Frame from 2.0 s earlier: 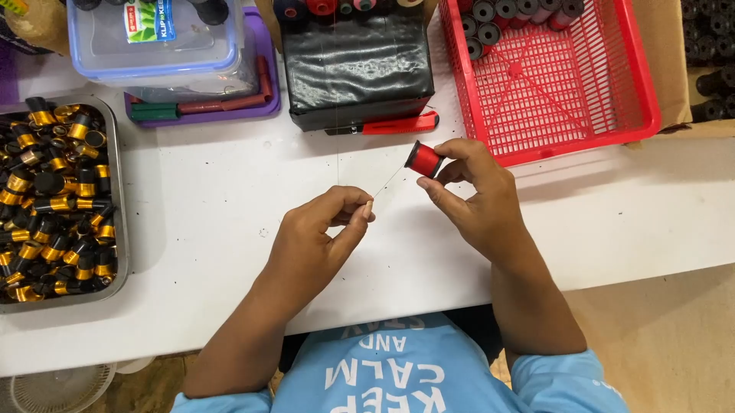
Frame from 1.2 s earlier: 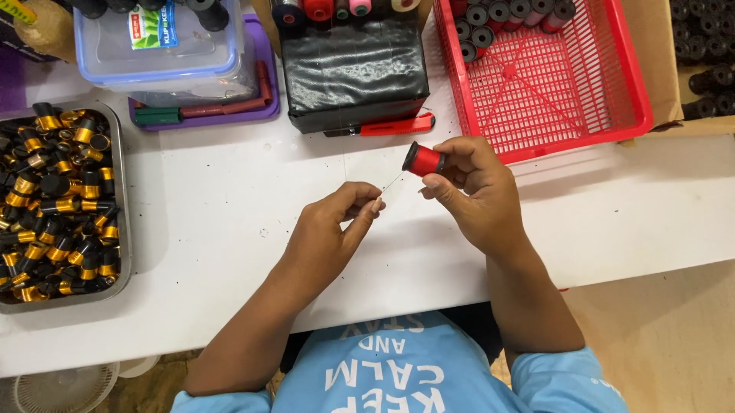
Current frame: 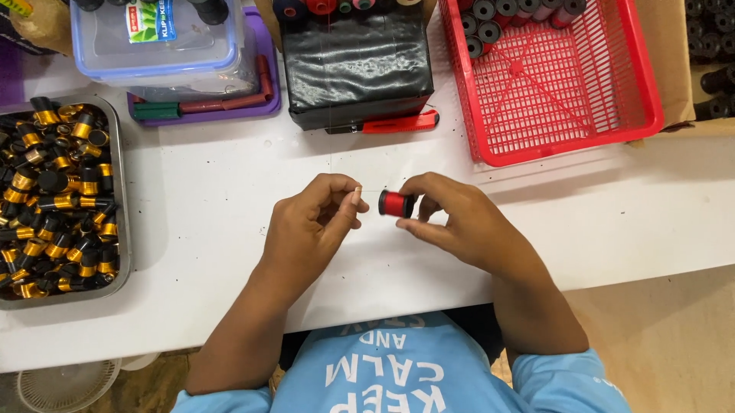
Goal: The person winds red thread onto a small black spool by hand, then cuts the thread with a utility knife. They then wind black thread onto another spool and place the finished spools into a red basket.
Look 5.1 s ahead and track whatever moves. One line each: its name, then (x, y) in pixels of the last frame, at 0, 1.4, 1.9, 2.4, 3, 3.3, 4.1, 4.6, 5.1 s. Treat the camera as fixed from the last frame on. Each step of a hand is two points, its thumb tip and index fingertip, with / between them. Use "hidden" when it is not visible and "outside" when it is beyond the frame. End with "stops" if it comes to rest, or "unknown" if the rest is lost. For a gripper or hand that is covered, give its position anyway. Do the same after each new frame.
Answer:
black spool with red thread: (396, 204) (448, 165) (422, 252) (401, 203) (419, 169) (427, 162) (446, 167) (432, 245) (400, 203)
left hand: (358, 197)/(361, 194) (374, 208)/(379, 187) (365, 200)/(369, 174) (350, 198)/(357, 194) (367, 210)/(372, 210) (372, 210)/(377, 210) (376, 209)/(381, 199) (366, 198)/(376, 181) (357, 200)/(361, 198)
right hand: (404, 226)/(399, 193) (468, 171)/(456, 155) (438, 262)/(418, 234) (410, 225)/(408, 194) (423, 188)/(434, 152) (429, 181)/(439, 153) (465, 181)/(461, 158) (451, 255)/(431, 223) (413, 223)/(409, 191)

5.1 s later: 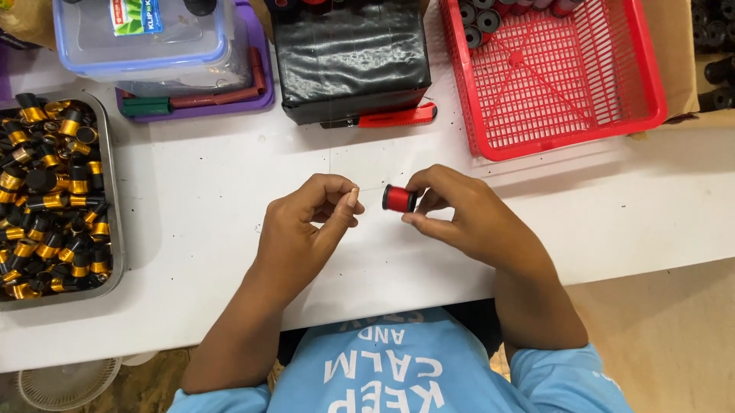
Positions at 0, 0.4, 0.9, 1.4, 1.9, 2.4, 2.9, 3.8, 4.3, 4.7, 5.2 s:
black spool with red thread: (399, 200) (413, 168) (426, 165) (448, 174) (416, 273) (406, 182) (422, 163) (451, 174) (446, 247) (405, 258) (406, 182)
left hand: (355, 197)/(359, 196) (366, 207)/(368, 207) (373, 206)/(377, 202) (378, 207)/(381, 188) (358, 192)/(357, 166) (364, 209)/(364, 211) (370, 209)/(372, 209) (379, 215)/(381, 195) (375, 222)/(387, 195) (353, 196)/(354, 177) (363, 209)/(363, 207)
right hand: (411, 220)/(408, 188) (419, 192)/(427, 162) (431, 191)/(445, 159) (469, 191)/(463, 162) (437, 285)/(420, 254) (413, 207)/(419, 174) (427, 187)/(441, 160) (482, 180)/(466, 160) (471, 251)/(442, 226) (420, 272)/(414, 246) (412, 207)/(417, 175)

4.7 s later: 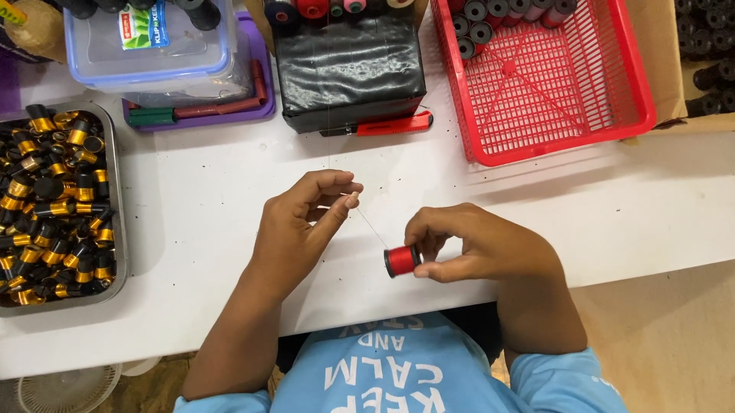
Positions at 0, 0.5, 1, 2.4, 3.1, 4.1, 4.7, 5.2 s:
black spool with red thread: (402, 260) (403, 187) (418, 167) (392, 224) (413, 173) (437, 205) (394, 202) (407, 173)
left hand: (350, 200)/(352, 181) (361, 213)/(361, 211) (369, 213)/(373, 209) (355, 198)/(357, 188) (368, 214)/(369, 208) (370, 211)/(376, 193) (355, 206)/(358, 202) (366, 214)/(366, 212)
right hand: (417, 274)/(411, 249) (409, 211)/(414, 180) (422, 189)/(437, 163) (404, 241)/(398, 213) (416, 196)/(428, 168) (458, 218)/(447, 189) (407, 223)/(405, 192) (412, 195)/(422, 168)

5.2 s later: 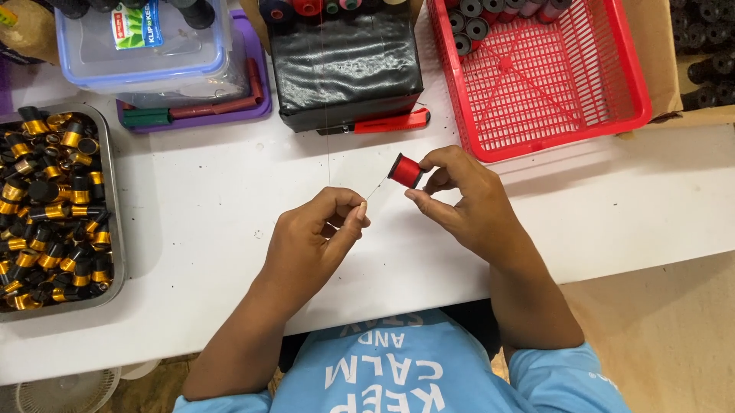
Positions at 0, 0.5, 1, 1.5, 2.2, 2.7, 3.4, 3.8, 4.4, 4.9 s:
black spool with red thread: (407, 171) (418, 164) (437, 172) (436, 205) (396, 189) (408, 172) (424, 169) (431, 181) (389, 239) (399, 180)
left hand: (366, 212)/(366, 211) (372, 210)/(371, 208) (376, 216)/(379, 203) (373, 212)/(379, 191) (357, 203)/(359, 198) (365, 210)/(368, 205) (372, 213)/(375, 202) (370, 213)/(378, 196) (354, 199)/(357, 182) (364, 213)/(367, 209)
right hand: (412, 193)/(421, 166) (422, 189)/(438, 158) (461, 184)/(453, 161) (462, 215)/(446, 188) (408, 211)/(409, 182) (412, 194)/(423, 167) (435, 192)/(445, 163) (449, 199)/(449, 171) (405, 257)/(399, 232) (408, 203)/(415, 174)

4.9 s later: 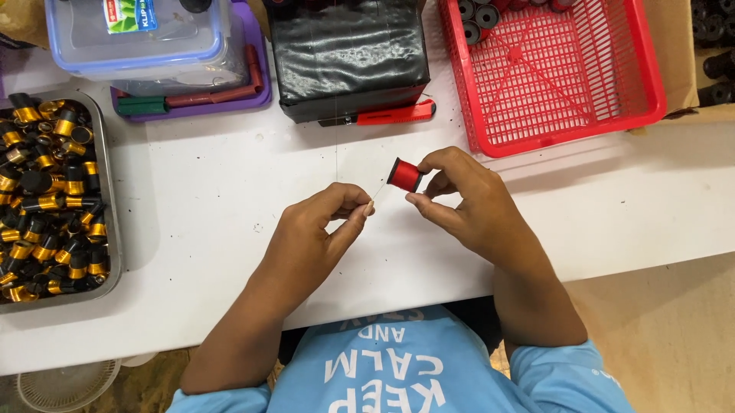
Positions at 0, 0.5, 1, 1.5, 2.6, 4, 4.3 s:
black spool with red thread: (404, 176) (410, 177) (406, 174) (401, 173) (429, 158) (392, 199) (397, 184)
left hand: (368, 209)/(371, 205) (384, 219)/(388, 180) (389, 223)/(391, 176) (389, 221)/(386, 172) (380, 207)/(381, 163) (359, 204)/(363, 200) (365, 213)/(367, 208)
right hand: (413, 199)/(421, 169) (418, 201)/(426, 169) (419, 186)/(402, 160) (409, 179)/(389, 157) (443, 166)/(438, 145) (403, 220)/(399, 189) (408, 206)/(409, 175)

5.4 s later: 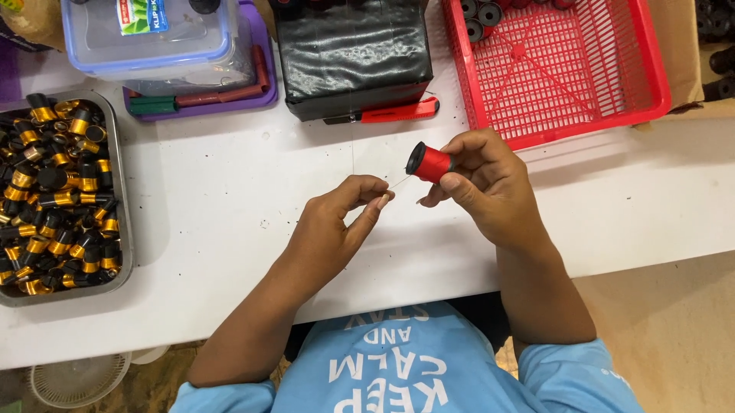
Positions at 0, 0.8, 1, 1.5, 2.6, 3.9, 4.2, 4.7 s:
black spool with red thread: (431, 164) (410, 223) (403, 234) (395, 229) (387, 192) (378, 218) (384, 205) (379, 203)
left hand: (382, 202)/(387, 191) (383, 204)/(390, 193) (381, 203)/(388, 193) (383, 215)/(384, 215) (355, 192)/(369, 196) (365, 191)/(374, 194) (361, 199)/(365, 178) (374, 204)/(367, 191)
right hand: (445, 178)/(446, 154) (421, 234)/(408, 205) (417, 242)/(400, 218) (408, 235)/(391, 217) (391, 208)/(388, 185) (390, 234)/(383, 208) (396, 223)/(394, 197) (385, 220)/(379, 192)

